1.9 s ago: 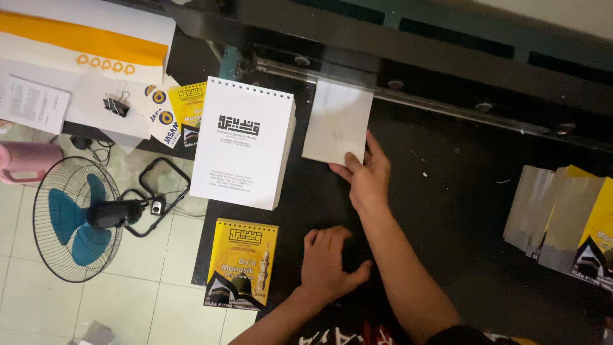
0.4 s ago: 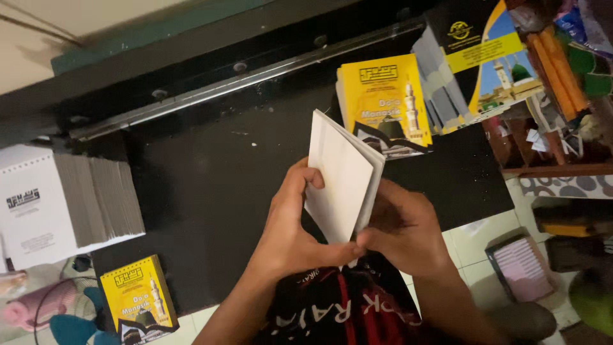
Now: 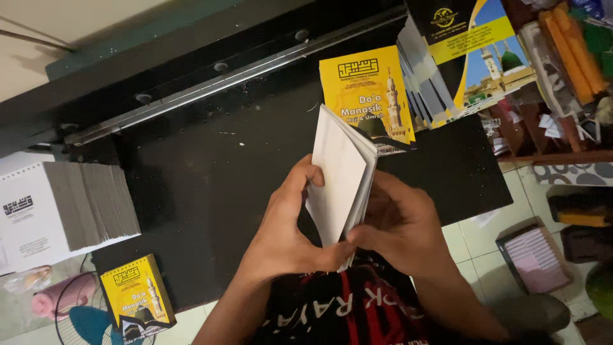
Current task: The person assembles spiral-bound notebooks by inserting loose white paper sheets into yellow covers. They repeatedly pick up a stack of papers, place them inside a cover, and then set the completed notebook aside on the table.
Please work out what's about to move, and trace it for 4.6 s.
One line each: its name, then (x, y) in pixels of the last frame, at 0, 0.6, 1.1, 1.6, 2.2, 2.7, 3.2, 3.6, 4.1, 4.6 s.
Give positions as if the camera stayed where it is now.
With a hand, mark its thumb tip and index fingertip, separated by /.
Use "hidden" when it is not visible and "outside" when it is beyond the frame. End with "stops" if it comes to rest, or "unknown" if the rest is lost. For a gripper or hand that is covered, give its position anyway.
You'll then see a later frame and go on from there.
stack of white-backed cover sheets: (364, 177) (382, 179) (398, 249) (327, 213) (256, 201) (247, 193) (183, 175) (161, 148) (155, 145) (151, 147)
stack of white-backed cover sheets: (336, 174) (297, 164) (459, 21) (436, 48) stops
left hand: (350, 240)/(320, 187) (320, 212)/(308, 144) (509, 48)/(424, 4) (277, 241)/(274, 179) (247, 212)/(242, 206) (236, 214)/(234, 210) (166, 229)/(154, 225) (206, 238)/(181, 226) (205, 239)/(188, 226) (205, 239)/(187, 224)
right hand: (353, 238)/(352, 175) (417, 195)/(416, 170) (433, 243)/(423, 238) (367, 217)/(354, 197) (270, 204)/(266, 197) (264, 215)/(276, 184) (199, 194)/(207, 162) (172, 167)/(187, 139) (160, 162)/(169, 127) (154, 162)/(163, 128)

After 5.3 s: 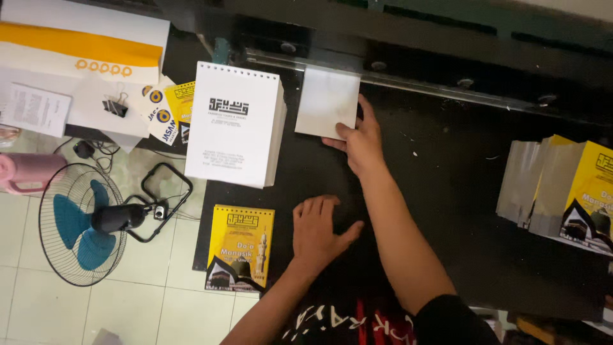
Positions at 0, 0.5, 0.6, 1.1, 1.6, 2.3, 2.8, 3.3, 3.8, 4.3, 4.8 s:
stack of white-backed cover sheets: (328, 103) (368, 187) (358, 214) (312, 244) (345, 236) stops
stack of white-backed cover sheets: outside outside outside outside outside outside outside (568, 124) (567, 143) (482, 186) (441, 221)
left hand: (359, 224)/(337, 204) (334, 238)/(326, 216) (334, 244)/(330, 224) (318, 273)/(275, 262) outside outside outside (545, 134)/(553, 113) (550, 156)/(561, 129) (479, 194)/(474, 177) (444, 238)/(451, 221)
right hand: (338, 124)/(362, 96) (381, 225)/(407, 186) (374, 250)/(395, 207) (469, 327)/(450, 296) outside outside outside outside outside (505, 276)/(503, 225) (442, 237)/(461, 213)

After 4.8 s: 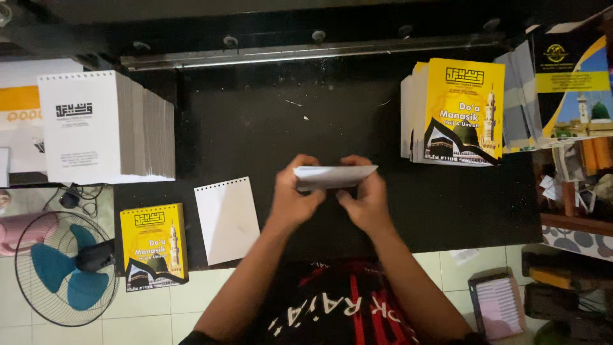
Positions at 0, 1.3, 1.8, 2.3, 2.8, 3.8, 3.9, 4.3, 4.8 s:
stack of white-backed cover sheets: (334, 176) (342, 176) (319, 156) (319, 153) (327, 161) (312, 172) (331, 167) (568, 81) (572, 93)
stack of white-backed cover sheets: (570, 84) (570, 84) (570, 84) (571, 90) outside outside outside outside outside
left hand: (322, 190)/(321, 172) (350, 195)/(351, 176) (329, 176)/(325, 159) (329, 171)/(325, 153) (335, 184)/(350, 162) (314, 189)/(311, 176) (336, 188)/(335, 170) (583, 97)/(565, 73) outside/(552, 15)
right hand: (338, 192)/(345, 163) (460, 213)/(469, 180) (586, 113)/(601, 108) (579, 117)/(611, 109) (593, 141)/outside outside outside outside outside

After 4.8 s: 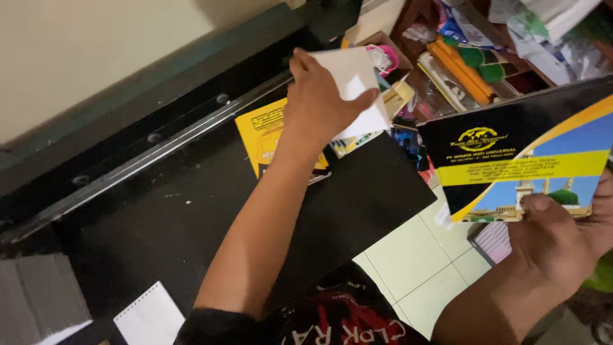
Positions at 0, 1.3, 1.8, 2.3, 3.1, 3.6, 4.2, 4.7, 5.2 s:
stack of white-backed cover sheets: (352, 91) (315, 115) (315, 115) hidden hidden hidden hidden hidden hidden
stack of white-backed cover sheets: (517, 163) (202, 251) (209, 242) (135, 254) (98, 224) (97, 226) (103, 227) (127, 259) (168, 315)
left hand: (377, 92)/(296, 50) (188, 266)/(187, 255) (204, 255)/(196, 251) (141, 275)/(140, 267) (145, 331)/(137, 305) (145, 331)/(138, 321) (152, 334)/(146, 328) outside/(65, 340) (161, 344)/(154, 332)
right hand: (537, 200)/(569, 173) (214, 249)/(210, 241) (217, 245)/(214, 238) (169, 266)/(172, 230) (113, 234)/(121, 206) (108, 238)/(117, 206) (115, 239)/(121, 207) (149, 280)/(156, 236) (193, 330)/(195, 283)

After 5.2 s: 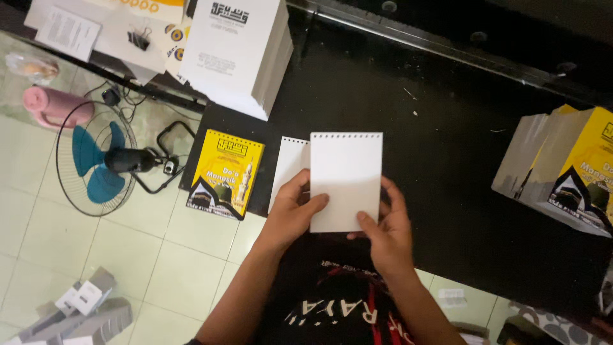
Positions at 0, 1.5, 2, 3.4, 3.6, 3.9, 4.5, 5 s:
stack of white-backed cover sheets: hidden outside (577, 227) (412, 157) (383, 134) (345, 80) (339, 51) (338, 49)
stack of white-backed cover sheets: (346, 182) (310, 179) stops
left hand: (331, 199)/(331, 184) outside (585, 242)/outside (412, 174)/(409, 163) (386, 153)/(381, 139) (323, 138)/(298, 113) (338, 157)/(328, 128) (343, 161)/(337, 132)
right hand: (362, 215)/(382, 181) outside (554, 259)/(578, 232) (415, 197)/(454, 173) (394, 176)/(423, 148) (352, 106)/(374, 91) (343, 73)/(368, 51) (341, 68)/(365, 26)

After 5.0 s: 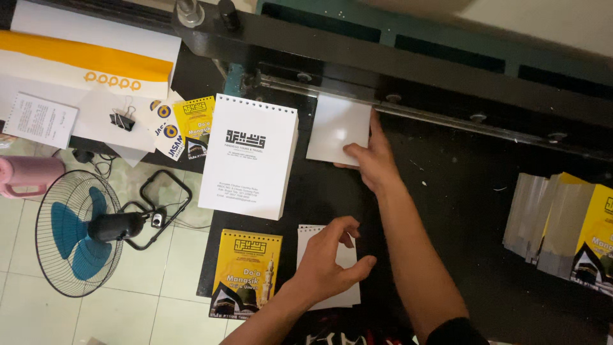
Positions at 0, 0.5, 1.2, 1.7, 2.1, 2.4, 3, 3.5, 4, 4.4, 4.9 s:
stack of white-backed cover sheets: (339, 129) (339, 129) (347, 146) (436, 270) (483, 313) outside outside outside (389, 286) (346, 275) (338, 266)
left hand: (370, 261)/(358, 228) (378, 262)/(367, 232) (375, 286)/(364, 259) (399, 298)/(397, 268) (451, 340)/(458, 325) outside outside/(470, 338) outside/(441, 322) outside/(365, 305) (338, 325)/(306, 285) (331, 285)/(296, 254)
right hand: (346, 151)/(363, 105) (345, 150)/(364, 108) (354, 174)/(373, 128) (431, 298)/(480, 242) (469, 327)/(486, 291) outside outside outside (402, 308)/(400, 285) (371, 308)/(384, 270) (353, 283)/(357, 262)

